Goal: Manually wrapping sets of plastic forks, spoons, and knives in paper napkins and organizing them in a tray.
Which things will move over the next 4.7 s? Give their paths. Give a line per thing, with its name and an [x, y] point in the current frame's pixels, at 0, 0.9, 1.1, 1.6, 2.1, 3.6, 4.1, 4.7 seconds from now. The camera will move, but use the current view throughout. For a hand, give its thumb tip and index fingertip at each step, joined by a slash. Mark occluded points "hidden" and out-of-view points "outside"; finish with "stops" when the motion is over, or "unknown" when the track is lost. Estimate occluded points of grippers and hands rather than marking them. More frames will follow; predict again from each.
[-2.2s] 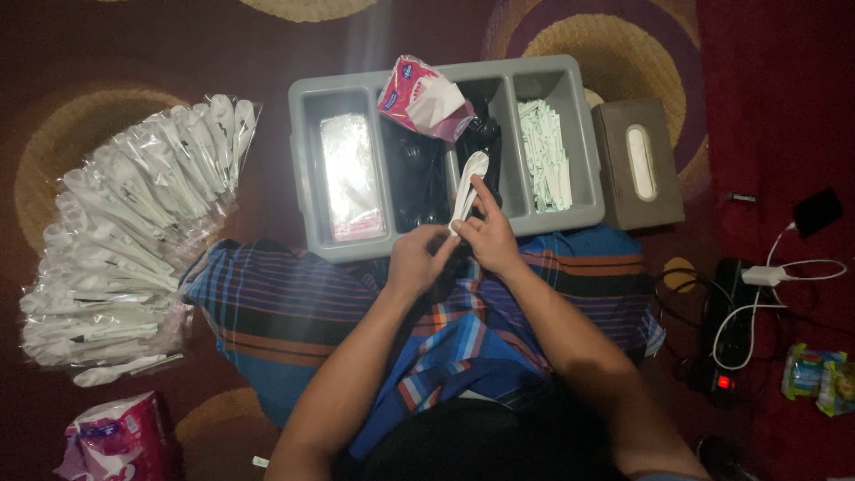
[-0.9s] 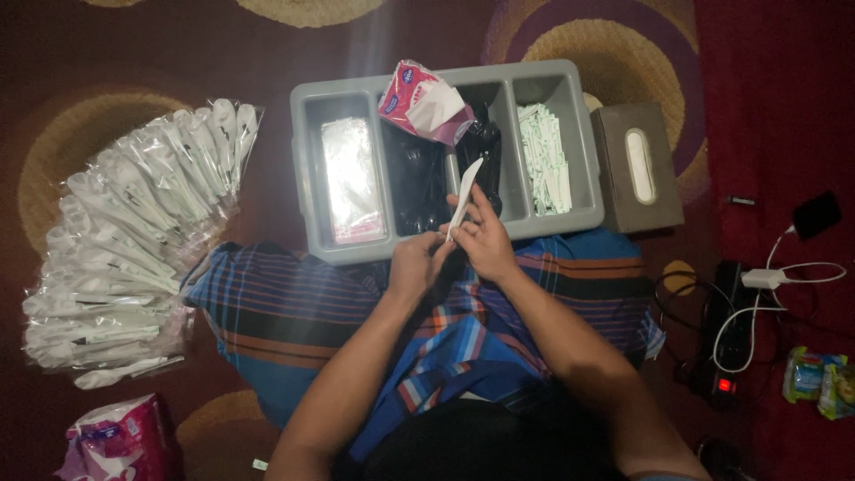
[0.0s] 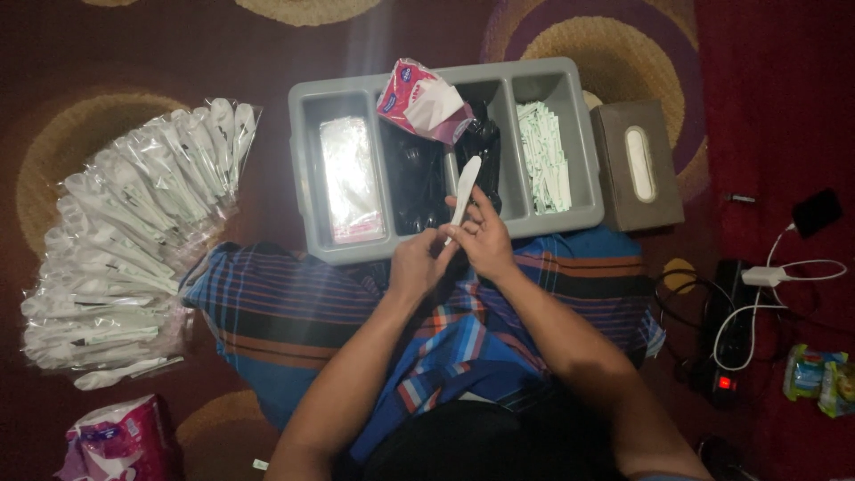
napkin-wrapped cutlery set: [464, 194] [464, 194] [464, 194] [461, 195] [461, 195] [453, 191] [467, 200] [447, 185]
right hand: [451, 230]/[474, 184] [448, 230]/[473, 185] [448, 231]/[474, 186] [447, 232]/[471, 187] [449, 233]/[471, 187] [454, 227]/[478, 179] [465, 216]/[474, 180] [566, 175]/[560, 168]

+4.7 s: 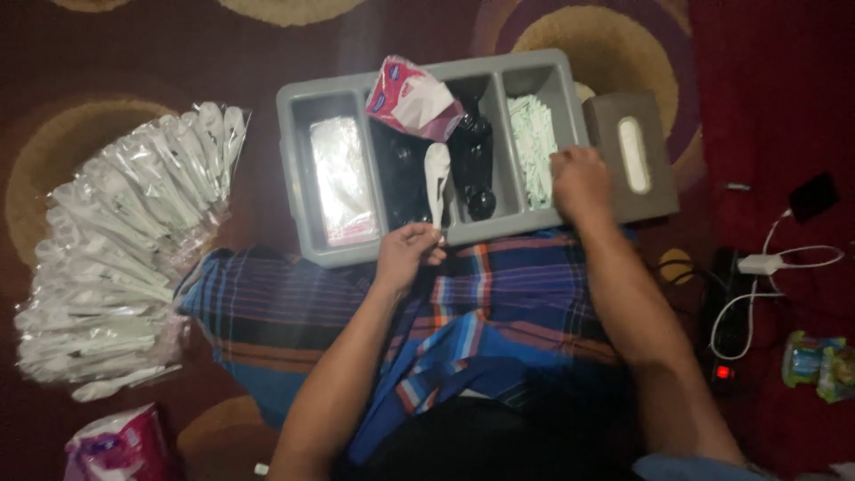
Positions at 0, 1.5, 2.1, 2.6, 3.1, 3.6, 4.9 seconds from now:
napkin-wrapped cutlery set: [437, 184] [440, 186] [446, 187] [452, 191] [460, 196] stops
left hand: [437, 233]/[435, 230] [439, 234]/[436, 232] [441, 238]/[439, 234] [444, 242]/[442, 238] [448, 246]/[447, 240] [450, 248]/[449, 242] [455, 246]/[451, 241]
right hand: [556, 169]/[550, 162] [560, 161]/[569, 164] [466, 218]/[472, 194] [465, 214]/[471, 200] [465, 207]/[472, 202] stops

